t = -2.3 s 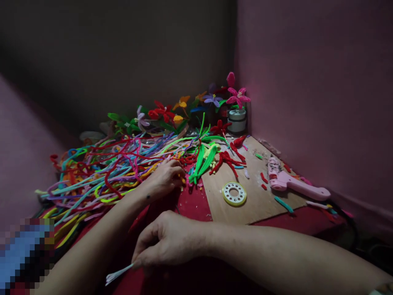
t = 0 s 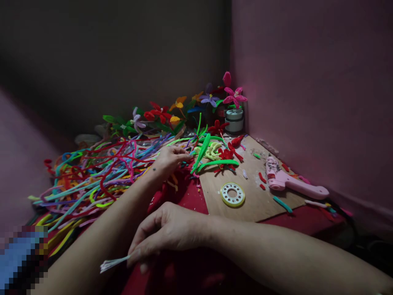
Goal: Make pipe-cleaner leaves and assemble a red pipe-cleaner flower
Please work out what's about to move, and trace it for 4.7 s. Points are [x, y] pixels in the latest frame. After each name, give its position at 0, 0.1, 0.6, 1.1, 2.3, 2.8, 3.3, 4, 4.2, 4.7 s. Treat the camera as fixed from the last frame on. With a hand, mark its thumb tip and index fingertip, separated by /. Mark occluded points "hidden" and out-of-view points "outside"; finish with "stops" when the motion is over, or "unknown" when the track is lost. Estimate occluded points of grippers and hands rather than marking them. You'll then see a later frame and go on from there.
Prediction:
white stamen bundle on a wire stem: [114, 263] [115, 261] [117, 258] [123, 227] [161, 183] [162, 185] [166, 191] [163, 188] stops
left hand: [192, 156]/[190, 159] [189, 158]/[186, 161] [186, 167]/[183, 165] [167, 166]/[164, 162] [159, 189]/[160, 178] [161, 190]/[163, 185] [160, 192]/[168, 189] [157, 195]/[165, 192] stops
right hand: [126, 266]/[130, 265] [126, 267]/[130, 265] [126, 263]/[130, 264] [136, 238]/[135, 236] [162, 187]/[162, 188] [160, 189]/[161, 194] [169, 183]/[166, 190] [161, 195]/[161, 198] [163, 195]/[161, 201] [161, 194]/[159, 201]

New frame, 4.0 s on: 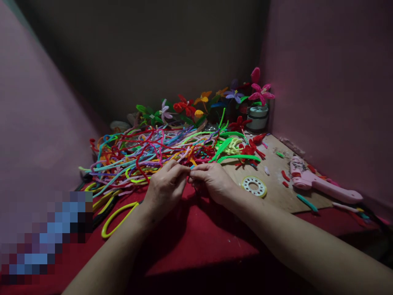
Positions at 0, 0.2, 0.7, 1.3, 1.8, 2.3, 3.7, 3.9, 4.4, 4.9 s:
white stamen bundle on a wire stem: [192, 170] [191, 171] [190, 171] [192, 174] [189, 175] [186, 176] [183, 183] [184, 178] [184, 181] [188, 175]
left hand: [186, 175]/[192, 174] [186, 176]/[191, 172] [187, 176]/[190, 174] [188, 180]/[196, 169] [183, 179]/[188, 177] [189, 170]/[184, 180] [185, 180]/[179, 187] [188, 180]/[187, 173] [184, 184]/[179, 190] [187, 179]/[187, 172]
right hand: [190, 177]/[189, 179] [191, 176]/[189, 181] [189, 175]/[188, 181] [195, 177]/[195, 183] [189, 182]/[192, 185] [190, 176]/[192, 186] [188, 185]/[191, 193] [191, 180]/[194, 190] [188, 183]/[189, 193] [192, 175]/[193, 185]

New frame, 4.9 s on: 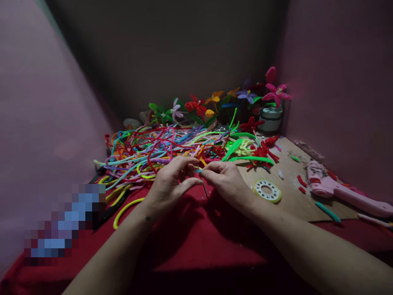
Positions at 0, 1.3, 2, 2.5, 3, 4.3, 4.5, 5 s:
white stamen bundle on a wire stem: [200, 173] [201, 175] [206, 165] [216, 169] [227, 167] [229, 173] stops
yellow tape roll: [266, 191] [266, 191] [266, 191] [266, 191] hidden [246, 185] [247, 188] [249, 188]
left hand: [199, 176]/[199, 169] [199, 179]/[202, 178] [210, 163]/[207, 167] [217, 171]/[216, 173] [225, 170]/[221, 176] [236, 179]/[232, 185] [236, 182]/[230, 188] [232, 176]/[233, 182]
right hand: [204, 173]/[205, 183] [204, 179]/[210, 186] [210, 162]/[207, 171] [217, 172]/[215, 171] [245, 162]/[236, 163] [252, 195]/[242, 172] [249, 196]/[237, 172] [246, 188]/[236, 183]

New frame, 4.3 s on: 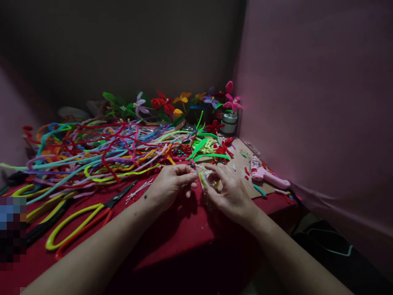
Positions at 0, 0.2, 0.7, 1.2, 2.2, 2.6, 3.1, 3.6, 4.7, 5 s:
white stamen bundle on a wire stem: [193, 170] [194, 170] [195, 168] [197, 169] [200, 170] [200, 171] [202, 172] [204, 179] [212, 175] [210, 174]
yellow tape roll: [208, 179] [208, 181] [211, 182] [211, 191] [218, 193] [217, 194] [217, 196] [213, 198] stops
left hand: [199, 174]/[196, 180] [199, 177]/[194, 182] [196, 173]/[196, 178] [197, 174]/[195, 180] [201, 173]/[198, 175] [201, 175]/[198, 177] [203, 177]/[198, 180] [207, 178]/[204, 178] [206, 180]/[204, 188] [202, 185]/[204, 184]
right hand: [211, 186]/[204, 168] [209, 188]/[200, 168] [208, 181]/[200, 178] [203, 178]/[198, 181] [203, 173]/[204, 176] [203, 174]/[203, 177] [203, 176]/[203, 176] [205, 175]/[206, 175] [208, 180]/[211, 180] [207, 177]/[211, 177]

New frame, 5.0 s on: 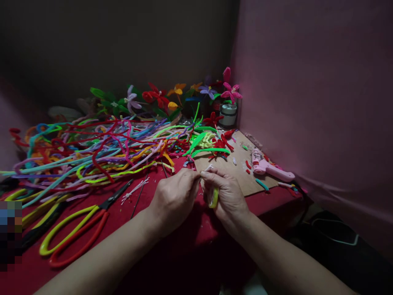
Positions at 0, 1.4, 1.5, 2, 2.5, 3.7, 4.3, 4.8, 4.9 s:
white stamen bundle on a wire stem: [206, 170] [198, 164] [193, 161] [167, 146] [171, 150] stops
yellow tape roll: [213, 197] [207, 192] [203, 188] [181, 167] [185, 171] [186, 173] [184, 172] stops
left hand: [199, 183]/[201, 181] [193, 178]/[196, 173] [187, 174]/[192, 170] [168, 150]/[166, 158] [170, 155]/[165, 163] [172, 161]/[172, 163] [172, 157]/[172, 160] [171, 156]/[169, 159] [170, 156]/[169, 161]
right hand: [204, 174]/[207, 173] [197, 171]/[199, 170] [193, 167]/[195, 166] [168, 150]/[168, 147] [172, 157]/[172, 150] [176, 159]/[179, 158] [174, 158]/[177, 155] [173, 155]/[175, 151] [173, 157]/[174, 152]

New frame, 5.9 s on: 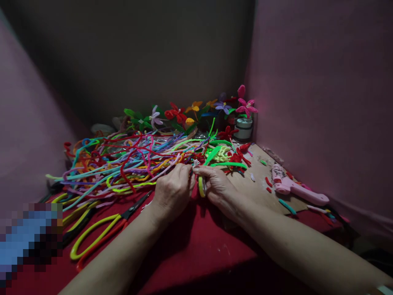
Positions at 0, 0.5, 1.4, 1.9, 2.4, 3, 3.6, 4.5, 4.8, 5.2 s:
white stamen bundle on a wire stem: [195, 166] [195, 165] [193, 165] [194, 166] [193, 164] [192, 162] [192, 164] [193, 168] [194, 166] [179, 174]
yellow tape roll: [202, 186] [202, 186] [202, 184] [204, 186] [203, 185] [206, 182] [204, 182] [206, 180] stops
left hand: [194, 175]/[192, 174] [191, 175]/[190, 179] [192, 169]/[193, 176] [193, 174]/[196, 172] [191, 172]/[192, 174] [191, 167]/[191, 170] [189, 172]/[185, 178] [193, 171]/[193, 176] [191, 168]/[190, 174] [182, 176]/[179, 175]

